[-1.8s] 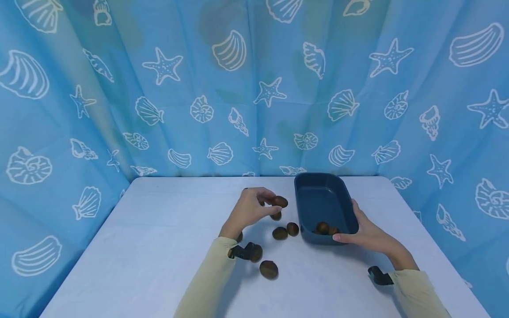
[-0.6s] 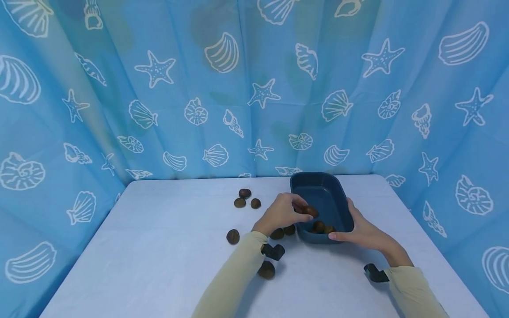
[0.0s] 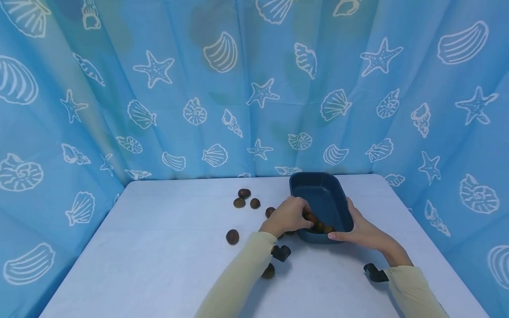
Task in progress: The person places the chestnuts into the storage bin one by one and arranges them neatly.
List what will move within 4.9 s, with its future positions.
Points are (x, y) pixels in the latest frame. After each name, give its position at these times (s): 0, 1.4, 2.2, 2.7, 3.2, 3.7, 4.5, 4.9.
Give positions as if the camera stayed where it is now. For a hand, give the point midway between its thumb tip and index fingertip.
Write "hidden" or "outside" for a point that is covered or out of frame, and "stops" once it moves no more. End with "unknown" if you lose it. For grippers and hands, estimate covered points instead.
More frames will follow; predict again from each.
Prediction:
left hand: (313, 217) (317, 222) (264, 191) (236, 186) (239, 195) (243, 200) (244, 201) (246, 197)

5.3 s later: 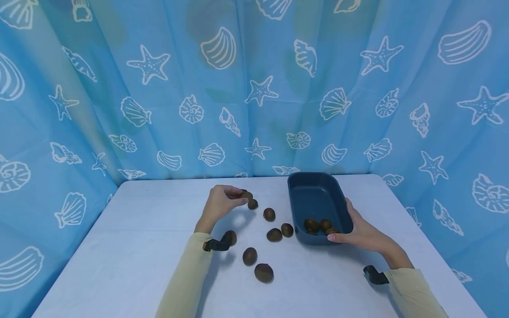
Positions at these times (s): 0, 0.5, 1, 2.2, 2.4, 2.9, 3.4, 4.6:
brown chestnut: (247, 196) (259, 195) (279, 188) (309, 195) (310, 201) (309, 211) (310, 214) (311, 217)
left hand: (250, 195) (263, 194) (280, 187) (310, 195) (312, 199) (313, 208) (313, 211) (274, 186)

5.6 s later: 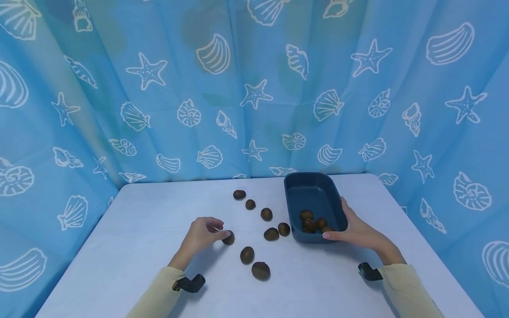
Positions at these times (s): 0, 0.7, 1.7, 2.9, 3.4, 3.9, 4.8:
brown chestnut: (227, 238) (226, 236) (236, 216) (276, 206) (276, 206) (275, 204) (302, 202)
brown chestnut: (284, 229) (284, 229) (284, 229) (285, 252) (269, 261) stops
left hand: (232, 227) (234, 234) (242, 215) (278, 202) (279, 203) (281, 203) (306, 202)

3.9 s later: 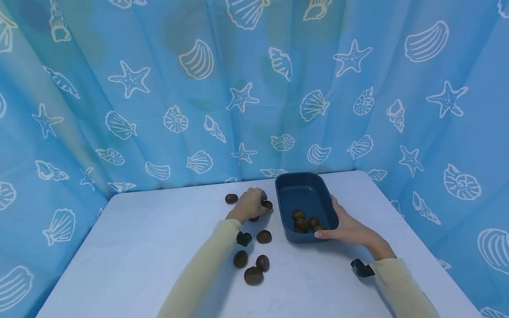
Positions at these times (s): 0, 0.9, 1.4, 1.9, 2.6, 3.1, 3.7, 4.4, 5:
brown chestnut: (266, 206) (292, 203) (292, 212) (293, 216) (293, 225) stops
left hand: (272, 204) (296, 202) (296, 213) (296, 215) (297, 220) (290, 204) (230, 188) (231, 194) (236, 197)

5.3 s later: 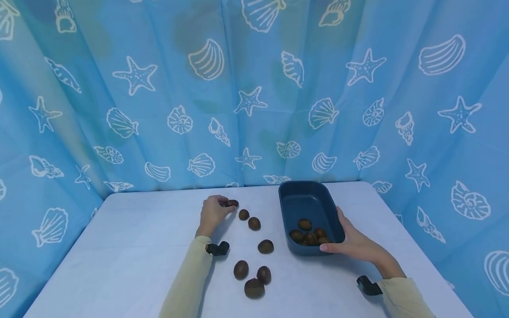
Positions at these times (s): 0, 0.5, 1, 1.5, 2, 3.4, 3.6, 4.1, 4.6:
dark brown chestnut: (232, 204) (238, 197) (244, 192) (257, 179) (274, 179) (301, 207) (300, 211) (301, 214) (303, 217)
left hand: (237, 203) (241, 196) (247, 191) (259, 179) (277, 178) (303, 207) (303, 209) (303, 210) (305, 213)

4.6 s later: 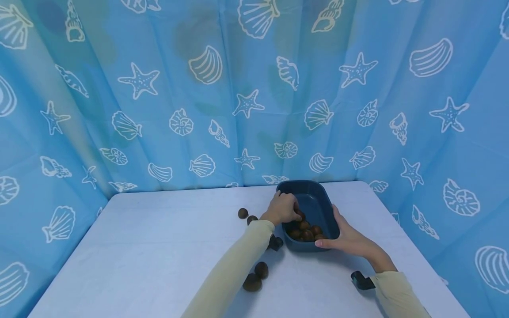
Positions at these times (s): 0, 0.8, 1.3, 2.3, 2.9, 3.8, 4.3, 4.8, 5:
brown chestnut: (264, 243) (264, 243) (264, 243) (264, 243) (263, 242) (258, 235) (260, 217) (272, 201) (277, 199)
left hand: (302, 212) (286, 194) (249, 204) (265, 235) (267, 240) (262, 233) (263, 216) (274, 201) (279, 198)

